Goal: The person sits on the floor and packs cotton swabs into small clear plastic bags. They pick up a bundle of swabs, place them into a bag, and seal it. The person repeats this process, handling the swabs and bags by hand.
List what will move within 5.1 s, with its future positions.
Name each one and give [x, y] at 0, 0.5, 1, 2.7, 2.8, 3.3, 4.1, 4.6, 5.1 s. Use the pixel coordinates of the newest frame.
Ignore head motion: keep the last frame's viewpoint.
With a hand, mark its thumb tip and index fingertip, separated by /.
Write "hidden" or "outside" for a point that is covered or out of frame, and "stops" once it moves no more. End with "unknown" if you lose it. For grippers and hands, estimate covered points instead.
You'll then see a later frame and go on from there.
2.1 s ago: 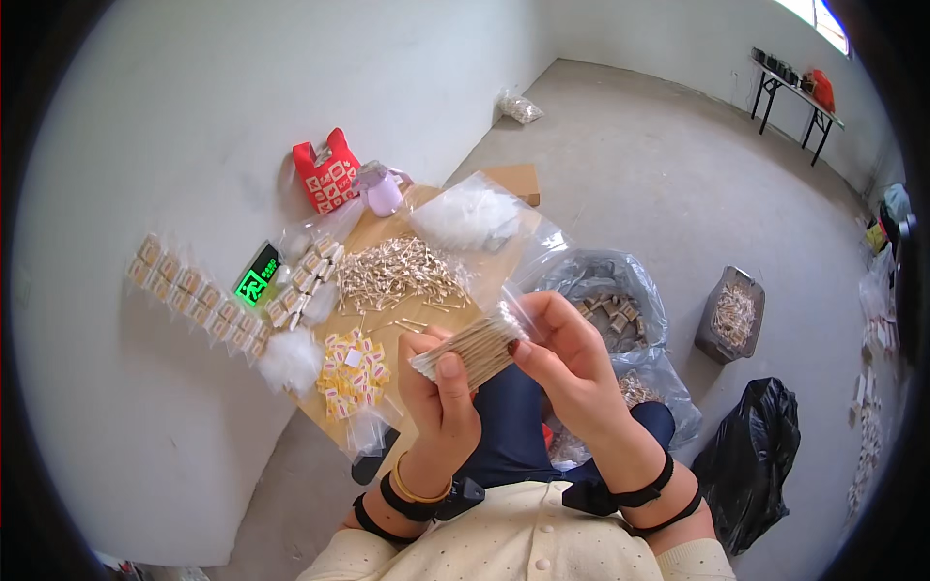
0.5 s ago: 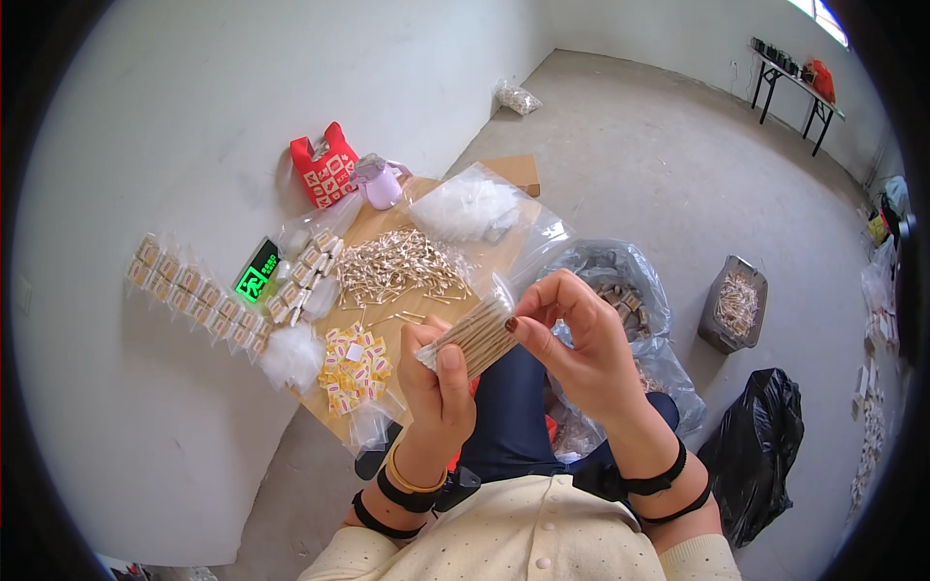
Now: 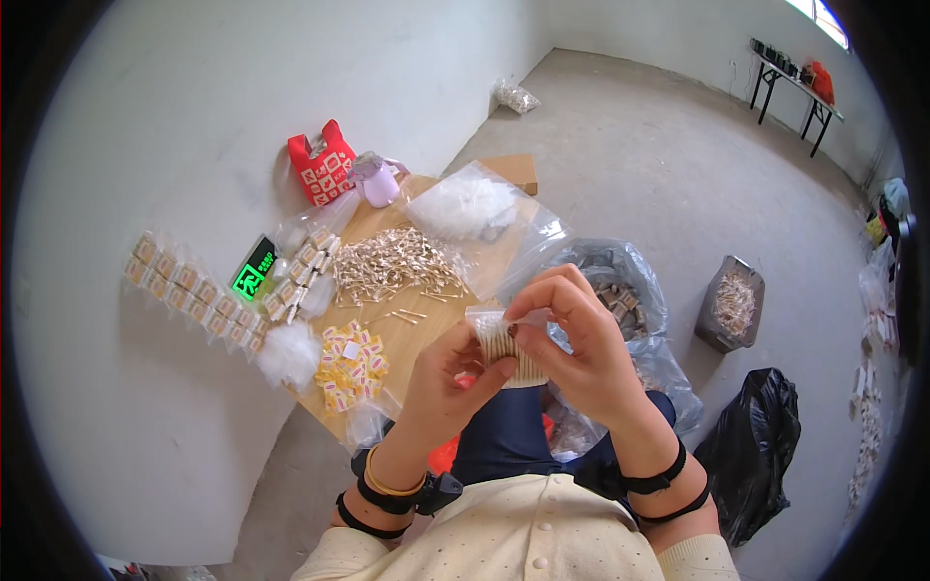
bundle of wooden cotton swabs: [504, 350] [514, 354] [516, 356] [522, 368] [522, 368] [529, 372] [532, 370] stops
small clear zip bag: [504, 346] [514, 350] [516, 352] [522, 365] [522, 365] [529, 368] [532, 366] stops
left hand: [512, 362]/[507, 336] [500, 350]/[502, 334] [507, 349]/[502, 324] [525, 372]/[510, 340] [524, 370]/[510, 339] [520, 361]/[514, 332] [529, 366]/[524, 334] [532, 367]/[529, 337] [531, 363]/[533, 338]
right hand: [523, 332]/[518, 311] [533, 341]/[530, 301] [539, 343]/[534, 302] [540, 361]/[544, 326] [541, 362]/[543, 326] [553, 355]/[544, 316] [563, 353]/[557, 327] [564, 354]/[563, 328] [563, 356]/[565, 331]

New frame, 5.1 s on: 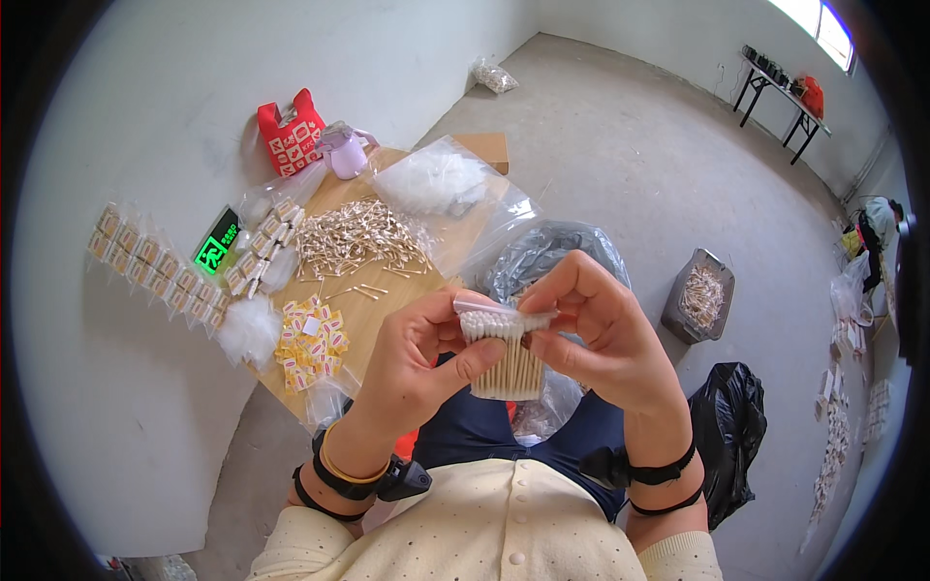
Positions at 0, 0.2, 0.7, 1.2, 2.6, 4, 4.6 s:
bundle of wooden cotton swabs: [504, 357] [507, 356] [496, 327] [487, 320] [487, 327] [492, 320] [504, 316]
small clear zip bag: [504, 353] [507, 352] [495, 322] [486, 317] [488, 322] [492, 315] [504, 312]
left hand: [499, 345]/[501, 318] [501, 346]/[503, 319] [503, 330]/[482, 287] [493, 323]/[474, 283] [498, 333]/[482, 301] [505, 326]/[496, 294] [511, 324]/[497, 285]
right hand: [533, 339]/[536, 312] [536, 339]/[540, 312] [531, 329]/[529, 283] [516, 322]/[519, 278] [526, 331]/[529, 297] [547, 323]/[552, 301] [548, 316]/[548, 271]

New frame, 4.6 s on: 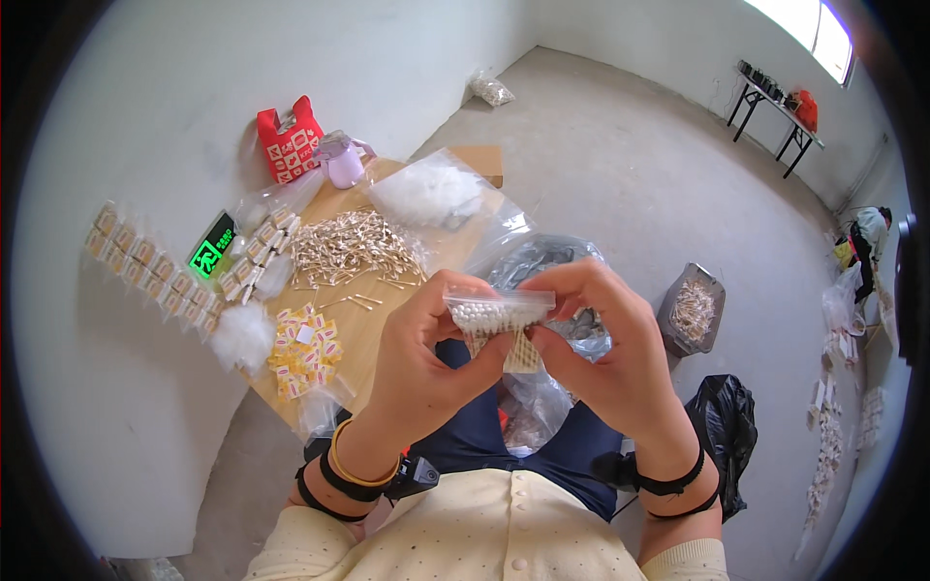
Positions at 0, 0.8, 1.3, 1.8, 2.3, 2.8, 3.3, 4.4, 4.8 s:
bundle of wooden cotton swabs: [501, 330] [505, 348] [492, 352] [485, 351] [478, 338] [483, 341] [482, 337] [459, 309] [434, 313]
small clear zip bag: [501, 325] [504, 342] [491, 347] [485, 345] [478, 333] [482, 337] [481, 331] [461, 304] [437, 313]
left hand: [508, 337]/[496, 300] [496, 325]/[494, 306] [488, 329]/[481, 308] [481, 334]/[474, 309] [482, 329]/[462, 312] [481, 324]/[464, 299] [474, 314]/[466, 289] [474, 336]/[460, 304] [428, 332]/[406, 295]
right hand: [544, 330]/[546, 287] [534, 326]/[526, 299] [521, 334]/[513, 304] [507, 346]/[507, 306] [502, 340]/[505, 302] [506, 325]/[510, 292] [495, 314]/[503, 287] [491, 307]/[495, 281] [495, 309]/[494, 295]

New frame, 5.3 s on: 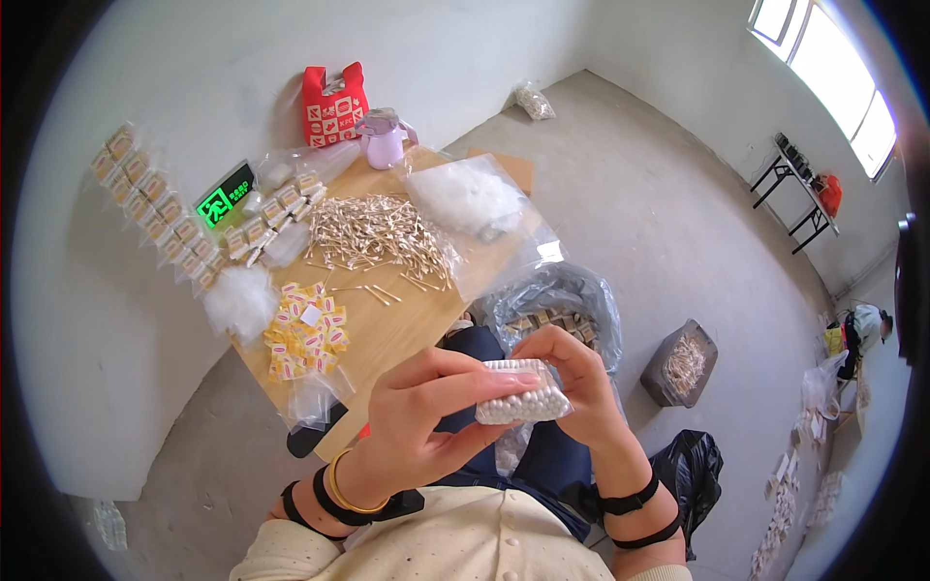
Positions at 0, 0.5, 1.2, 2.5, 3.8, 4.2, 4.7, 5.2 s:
bundle of wooden cotton swabs: [520, 395] [504, 331] [461, 366] [387, 322] [374, 324] [385, 323] [373, 308] [435, 306]
small clear zip bag: [520, 392] [505, 331] [468, 363] [396, 322] [378, 326] [362, 330] [332, 320] [302, 312]
left hand: [508, 409]/[517, 374] [475, 349]/[443, 309] [440, 352]/[435, 364] [358, 303]/[359, 321] [342, 300]/[335, 322] [323, 305]/[332, 323] [317, 305]/[323, 324] [295, 309]/[285, 319]
right hand: [525, 381]/[521, 363] [524, 352]/[529, 347] [466, 364]/[476, 363] [402, 287]/[407, 297] [394, 289]/[394, 309] [402, 285]/[392, 305] [388, 276]/[386, 295] [445, 282]/[438, 297]

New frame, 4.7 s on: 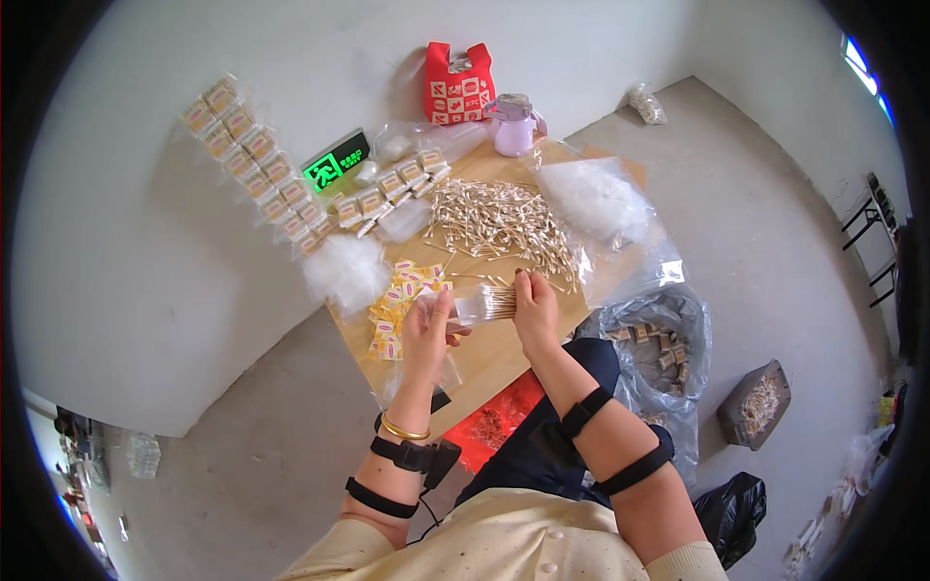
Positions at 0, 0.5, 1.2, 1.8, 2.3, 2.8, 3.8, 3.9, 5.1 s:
bundle of wooden cotton swabs: [498, 302] [555, 308] [575, 323] [695, 394] [701, 453] hidden hidden hidden hidden
small clear zip bag: [452, 308] [414, 293] [402, 381] [424, 376] [426, 368] [423, 372] [418, 382] stops
yellow paper label with white back: hidden [417, 294] [435, 335] [435, 335] [435, 335] [435, 335] [435, 335] [435, 335] hidden
left hand: [445, 293]/[447, 313] [411, 290]/[398, 300] [402, 380]/[380, 370] [425, 394]/[406, 363] [421, 367]/[402, 335] [488, 320]/[479, 294] [414, 304]/[414, 288] [414, 307]/[415, 292] [456, 325]/[460, 299]
right hand: [519, 272]/[514, 291] [570, 285]/[560, 299] [598, 300]/[587, 315] [715, 385]/[705, 390] [721, 451]/[708, 455] [689, 439]/[681, 441] [678, 439]/[668, 441] [678, 439]/[668, 441] [664, 445]/[657, 447]

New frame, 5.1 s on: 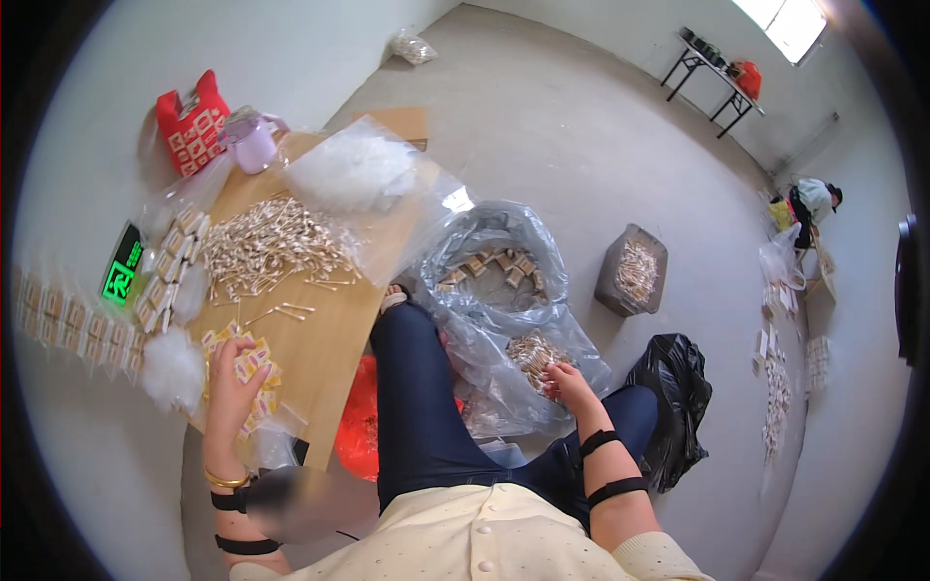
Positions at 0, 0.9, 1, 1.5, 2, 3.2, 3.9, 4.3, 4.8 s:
labelled pack of cotton swabs: hidden [507, 260] [507, 260] [507, 260] hidden [541, 310] [428, 311] [386, 322] [382, 324]
left hand: [264, 375]/[253, 349] [539, 337]/[536, 329] [531, 359]/[530, 349] [528, 378]/[528, 372] [530, 369]/[525, 363] [546, 256]/[534, 270] [368, 287]/[398, 309] [321, 345]/[341, 354] [325, 360]/[344, 364]
right hand: [548, 365]/[543, 370] [565, 321]/[559, 325] [557, 315]/[551, 320] [495, 297]/[496, 301] [471, 282]/[482, 279] [571, 260]/[569, 273] [420, 280]/[436, 296] [349, 302]/[363, 306] [336, 305]/[350, 307]

